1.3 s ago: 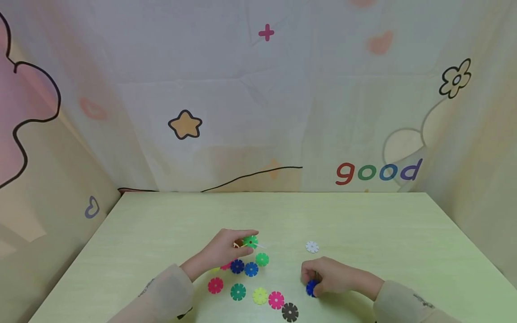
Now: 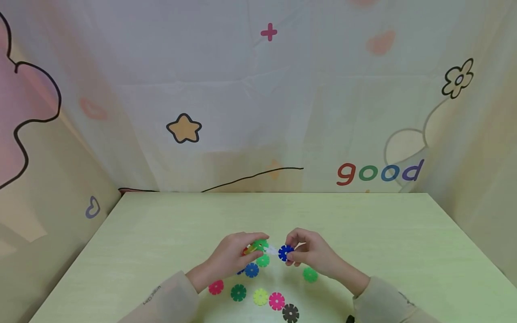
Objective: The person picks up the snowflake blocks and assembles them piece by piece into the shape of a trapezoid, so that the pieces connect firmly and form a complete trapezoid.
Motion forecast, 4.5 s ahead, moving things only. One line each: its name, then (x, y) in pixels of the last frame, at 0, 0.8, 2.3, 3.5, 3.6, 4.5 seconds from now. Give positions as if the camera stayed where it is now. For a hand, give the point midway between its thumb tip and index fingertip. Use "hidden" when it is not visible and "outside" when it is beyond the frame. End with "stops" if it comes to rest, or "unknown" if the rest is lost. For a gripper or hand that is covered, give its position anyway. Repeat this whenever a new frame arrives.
multicolored snowflake block chain: (259, 246) (263, 247) (248, 242) (248, 244) (249, 244) (253, 246)
dark blue snowflake block: (286, 253) (285, 252) (271, 240) (272, 244) (272, 244) (275, 248)
light green snowflake block: (310, 275) (310, 275) (310, 275) (311, 269) (309, 266) (292, 253)
right hand: (286, 245) (286, 245) (302, 262) (308, 262) (307, 258) (289, 244)

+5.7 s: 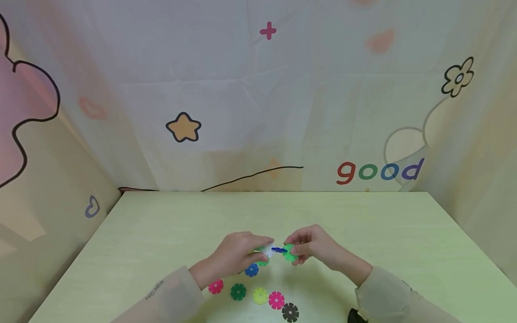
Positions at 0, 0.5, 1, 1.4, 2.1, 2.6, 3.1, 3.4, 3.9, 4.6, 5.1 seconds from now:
multicolored snowflake block chain: (258, 250) (258, 246) (248, 236) (246, 236) (245, 237) (244, 237) (245, 239) (247, 240) (246, 243) (249, 248) (258, 265)
dark blue snowflake block: (279, 250) (280, 239) (269, 231) (267, 231) (266, 232) (265, 233) (267, 236) (268, 238) (268, 241) (270, 243) (273, 244)
light green snowflake block: (290, 253) (292, 238) (282, 228) (279, 229) (277, 231) (277, 231) (279, 235) (281, 238) (280, 242) (282, 240) (282, 236)
white snowflake block: (312, 244) (312, 244) (312, 244) (312, 244) (313, 245) (310, 242) (298, 235) (294, 237) (292, 241) (292, 236) (289, 228)
left hand: (274, 245) (280, 236) (271, 227) (268, 227) (266, 228) (266, 229) (267, 232) (268, 233) (268, 237) (271, 237) (276, 238)
right hand: (287, 241) (289, 226) (305, 229) (308, 236) (310, 239) (308, 234) (296, 228) (292, 230) (291, 235) (290, 228) (290, 219)

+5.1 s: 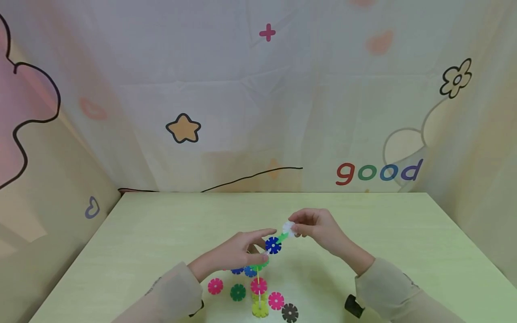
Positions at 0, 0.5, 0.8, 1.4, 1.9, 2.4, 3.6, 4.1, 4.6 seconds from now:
multicolored snowflake block chain: (258, 266) (257, 264) (248, 261) (229, 250) (227, 249) (228, 249) (238, 258) (251, 262) (261, 263)
dark blue snowflake block: (273, 245) (271, 245) (262, 240) (237, 229) (235, 229) (235, 230) (240, 235) (251, 238) (259, 239)
light green snowflake block: (282, 237) (279, 238) (269, 233) (242, 220) (239, 220) (240, 221) (243, 225) (252, 227) (258, 228)
white snowflake block: (288, 229) (285, 230) (275, 224) (246, 210) (244, 210) (244, 211) (243, 214) (251, 217) (257, 217)
brown snowflake block: (290, 313) (290, 313) (290, 313) (290, 313) (289, 312) (291, 309) (296, 274) (282, 237) (270, 226)
pink snowflake block: (276, 301) (276, 301) (276, 301) (276, 301) (276, 301) (277, 299) (296, 307) stops
left hand: (276, 239) (281, 233) (272, 228) (247, 213) (245, 212) (245, 213) (249, 215) (258, 217) (262, 218)
right hand: (290, 220) (286, 221) (288, 220) (288, 279) (287, 300) (289, 301) (298, 264) (285, 233) (274, 222)

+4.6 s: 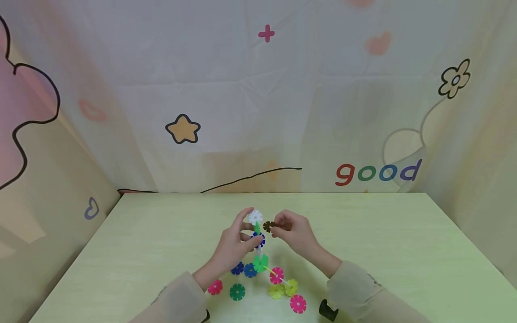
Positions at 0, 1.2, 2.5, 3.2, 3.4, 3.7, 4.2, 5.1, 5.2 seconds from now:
multicolored snowflake block chain: (260, 264) (264, 267) (263, 268) (264, 266) (265, 267) (266, 269) (266, 265) (274, 270) (279, 270)
dark blue snowflake block: (258, 240) (264, 243) (262, 245) (263, 242) (264, 242) (265, 244) (264, 241) (269, 246) (270, 247)
light green snowflake block: (258, 229) (261, 231) (262, 232) (262, 230) (263, 230) (262, 231) (263, 229) (265, 234) (266, 236)

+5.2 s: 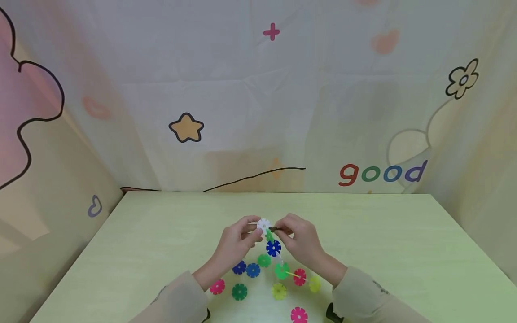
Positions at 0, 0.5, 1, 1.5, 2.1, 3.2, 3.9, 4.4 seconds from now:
multicolored snowflake block chain: (282, 271) (284, 271) (284, 271) (280, 269) (269, 262) (267, 263) (272, 262) (275, 260)
dark blue snowflake block: (273, 248) (274, 250) (275, 251) (270, 250) (260, 245) (258, 245) (264, 247) (269, 247)
light green snowflake block: (269, 236) (270, 239) (270, 240) (266, 240) (256, 237) (254, 235) (259, 241) (262, 243)
white snowflake block: (263, 225) (263, 229) (264, 231) (261, 229) (251, 226) (249, 225) (256, 228) (259, 231)
brown snowflake block: (275, 230) (274, 233) (275, 234) (272, 233) (261, 231) (259, 230) (265, 235) (269, 238)
pink snowflake block: (299, 315) (299, 315) (299, 315) (299, 315) (299, 315) (303, 310) (291, 248) (284, 244)
left hand: (265, 221) (267, 230) (268, 231) (264, 229) (254, 225) (254, 224) (259, 224) (263, 226)
right hand: (275, 226) (276, 231) (275, 232) (279, 231) (299, 284) (297, 300) (290, 241) (284, 236)

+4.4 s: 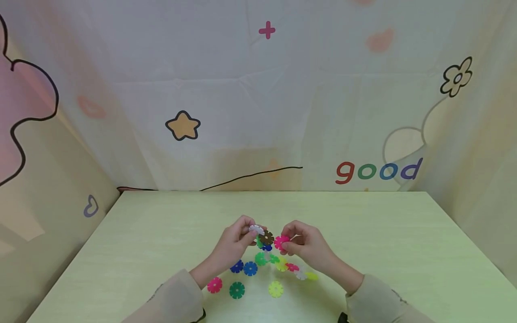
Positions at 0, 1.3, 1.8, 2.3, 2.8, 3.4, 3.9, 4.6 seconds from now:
multicolored snowflake block chain: (273, 259) (275, 261) (276, 262) (260, 251) (252, 248) (252, 248) (254, 248) (262, 254)
dark blue snowflake block: (267, 247) (268, 251) (268, 254) (249, 240) (240, 238) (239, 238) (242, 239) (253, 243)
white snowflake block: (256, 231) (255, 236) (255, 242) (236, 229) (228, 225) (227, 226) (229, 228) (239, 236)
brown snowflake block: (267, 238) (266, 240) (265, 245) (248, 229) (239, 226) (238, 227) (240, 229) (250, 238)
pink snowflake block: (282, 243) (278, 242) (276, 244) (259, 229) (249, 226) (248, 227) (250, 229) (261, 238)
yellow snowflake block: (275, 289) (275, 289) (275, 289) (275, 289) (275, 289) (276, 290) (280, 283) (276, 243)
left hand: (261, 225) (266, 231) (273, 239) (255, 224) (246, 222) (245, 222) (247, 223) (257, 232)
right hand: (281, 235) (277, 237) (277, 238) (278, 249) (275, 276) (275, 282) (280, 272) (277, 235)

